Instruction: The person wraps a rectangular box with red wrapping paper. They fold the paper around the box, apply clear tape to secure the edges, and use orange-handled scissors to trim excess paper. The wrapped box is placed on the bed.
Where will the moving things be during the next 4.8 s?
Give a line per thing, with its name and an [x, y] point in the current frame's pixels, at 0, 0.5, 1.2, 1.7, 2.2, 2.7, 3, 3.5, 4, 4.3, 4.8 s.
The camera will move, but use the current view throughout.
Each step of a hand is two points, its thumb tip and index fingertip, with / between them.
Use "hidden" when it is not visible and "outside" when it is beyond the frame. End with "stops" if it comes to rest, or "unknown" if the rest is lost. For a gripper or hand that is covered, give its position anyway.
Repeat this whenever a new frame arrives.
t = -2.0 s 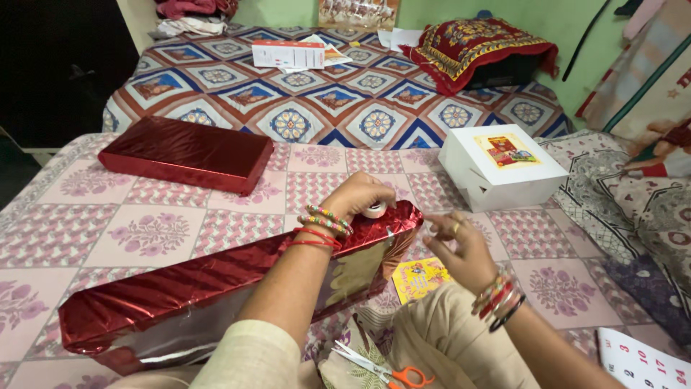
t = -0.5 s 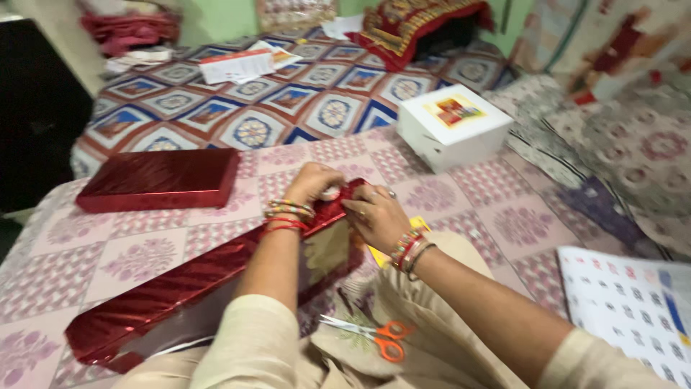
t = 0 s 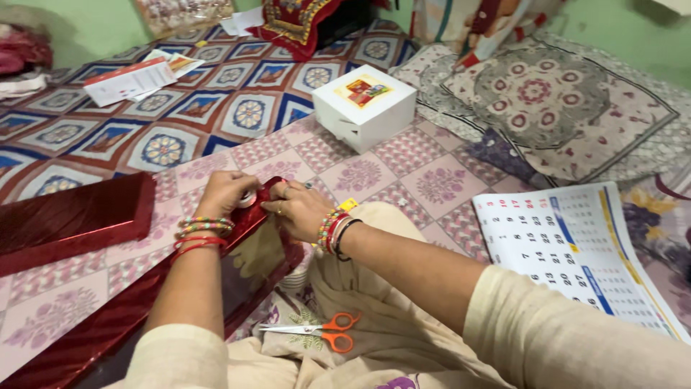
large box wrapped in red foil: [184, 303] [210, 282] [172, 291] [176, 292] [180, 287] [180, 283] [186, 282] [180, 285] [177, 295] stops
roll of clear tape: [246, 198] [249, 199] [254, 198] [246, 198] [250, 208] [250, 208] [249, 207] [253, 211] [257, 210] [251, 205] [251, 210]
left hand: [256, 184]/[256, 189] [259, 183]/[261, 187] [264, 183]/[268, 188] [256, 184]/[259, 188] [267, 197]/[268, 201] [267, 200]/[268, 204] [267, 199]/[268, 205] [269, 200]/[269, 207] [267, 197]/[267, 202] [261, 191]/[268, 198] [269, 202]/[269, 204]
right hand: [283, 225]/[264, 206] [278, 219]/[267, 202] [283, 217]/[278, 189] [281, 221]/[273, 199] [284, 229]/[276, 199] [281, 229]/[275, 199] [283, 223]/[277, 197] [274, 205]/[275, 200] [276, 204]/[280, 201] [280, 200]/[281, 201] [281, 200]/[281, 201]

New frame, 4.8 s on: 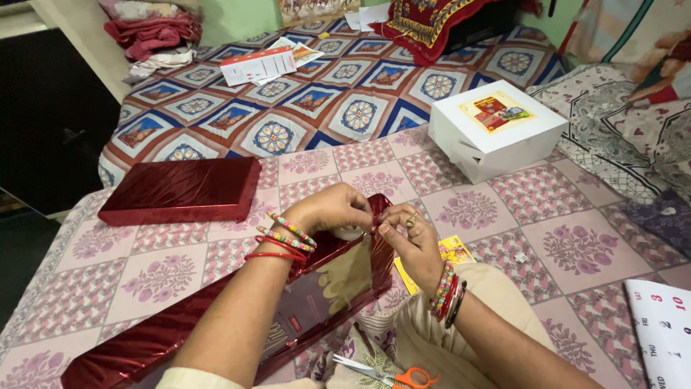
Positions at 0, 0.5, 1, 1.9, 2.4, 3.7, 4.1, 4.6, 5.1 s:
roll of clear tape: [347, 230] [339, 215] [341, 223] [347, 226] [339, 208] [337, 211] stops
left hand: [369, 228]/[367, 228] [361, 210]/[359, 216] [362, 226]/[355, 228] [364, 232]/[346, 226] [357, 214]/[343, 211] [352, 223]/[343, 215] [351, 225]/[340, 214] [355, 224]/[341, 216] [356, 223]/[346, 216]
right hand: [383, 230]/[382, 230] [384, 238]/[381, 222] [387, 237]/[390, 204] [386, 240]/[378, 227] [386, 243]/[376, 227] [386, 246]/[375, 229] [388, 252]/[381, 222] outside/[405, 385] outside

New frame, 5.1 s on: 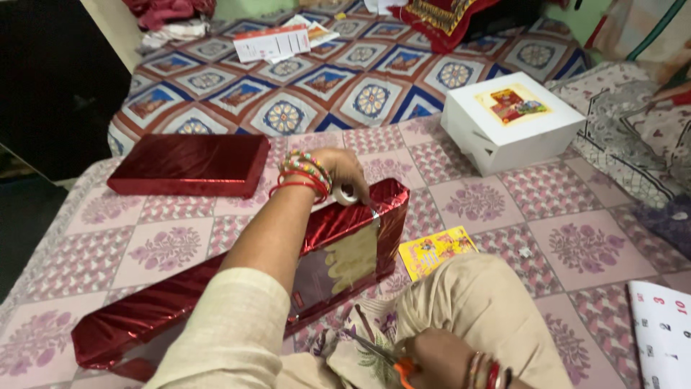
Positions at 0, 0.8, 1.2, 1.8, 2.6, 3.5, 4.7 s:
large box wrapped in red foil: [254, 279] [272, 271] [274, 274] [278, 264] [277, 259] [279, 260] [261, 288]
roll of clear tape: [345, 192] [345, 188] [346, 187] [344, 188] [342, 189] [337, 200] [318, 214]
orange-handled scissors: [394, 362] [400, 260] [395, 260] [389, 251] [384, 250] [373, 247] [387, 292]
left hand: [365, 202]/[356, 196] [361, 195]/[355, 195] [364, 194]/[356, 187] [359, 193]/[354, 194] [361, 192]/[355, 194] [356, 196]/[350, 195] [332, 199]/[333, 203]
right hand: [408, 370]/[409, 365] [422, 273]/[409, 271] [417, 265]/[394, 271] [412, 257]/[388, 264] [405, 253]/[380, 260] [383, 247]/[368, 252] [400, 311]/[396, 298]

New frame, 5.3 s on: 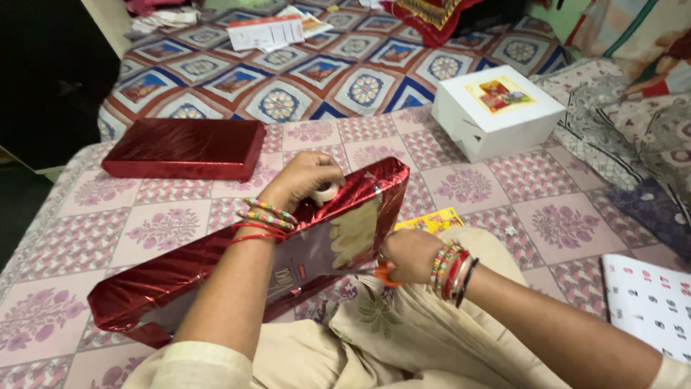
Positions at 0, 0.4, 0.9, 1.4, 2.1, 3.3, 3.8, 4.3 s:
large box wrapped in red foil: [270, 259] [269, 263] [270, 255] [260, 261] [271, 251] [299, 214] [304, 212] [311, 208]
roll of clear tape: [325, 191] [324, 193] [325, 197] [327, 194] [230, 191] [187, 247] [255, 249] [286, 246]
orange-handled scissors: [380, 272] [365, 285] stops
left hand: [341, 177]/[340, 182] [341, 182]/[340, 187] [339, 183]/[338, 189] [342, 180]/[341, 185] [232, 169]/[235, 164] [193, 231]/[188, 229] [264, 234]/[264, 235] [290, 232]/[294, 234]
right hand: [386, 273]/[393, 261] [365, 192]/[373, 187] [368, 196]/[357, 188] [371, 186]/[360, 172] [325, 233]/[302, 181] [351, 255]/[332, 223] [326, 274]/[307, 235] [325, 250]/[316, 221]

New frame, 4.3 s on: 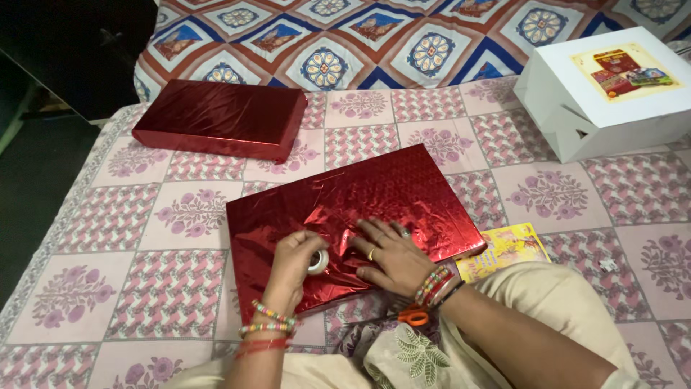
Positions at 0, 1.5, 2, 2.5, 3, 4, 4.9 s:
roll of clear tape: [315, 260] [292, 281] [289, 278] [286, 277] [331, 274] [372, 283] [380, 283]
left hand: [321, 244]/[325, 246] [303, 259]/[303, 264] [299, 258]/[299, 260] [293, 258]/[292, 264] [339, 256]/[342, 258] [379, 268]/[384, 265] [384, 267]/[390, 265]
right hand: [360, 274]/[353, 235] [409, 238]/[423, 207] [410, 255]/[421, 224] [400, 272]/[400, 244] [397, 282]/[392, 257] [388, 272]/[384, 266] [404, 261]/[394, 253]

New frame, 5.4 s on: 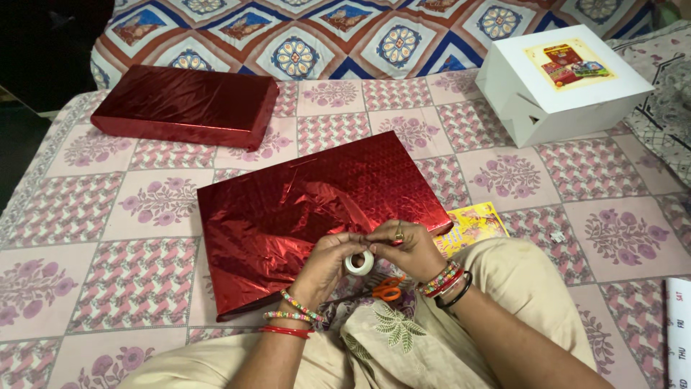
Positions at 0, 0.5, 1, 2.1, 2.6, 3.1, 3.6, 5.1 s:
roll of clear tape: [358, 260] [358, 258] [358, 256] [463, 224] [483, 218] [486, 211] [480, 212] [476, 215]
left hand: [361, 245]/[367, 242] [360, 244]/[366, 244] [360, 246]/[368, 248] [448, 218]/[451, 222] [472, 218]/[468, 220] [469, 212]/[458, 218] [471, 205]/[456, 204] [318, 258]/[296, 221]
right hand: [374, 249]/[367, 239] [375, 246]/[373, 244] [381, 245]/[378, 244] [475, 217]/[472, 217] [485, 221]/[489, 224] [486, 224]/[491, 225] [483, 226]/[485, 223] [370, 243]/[364, 211]

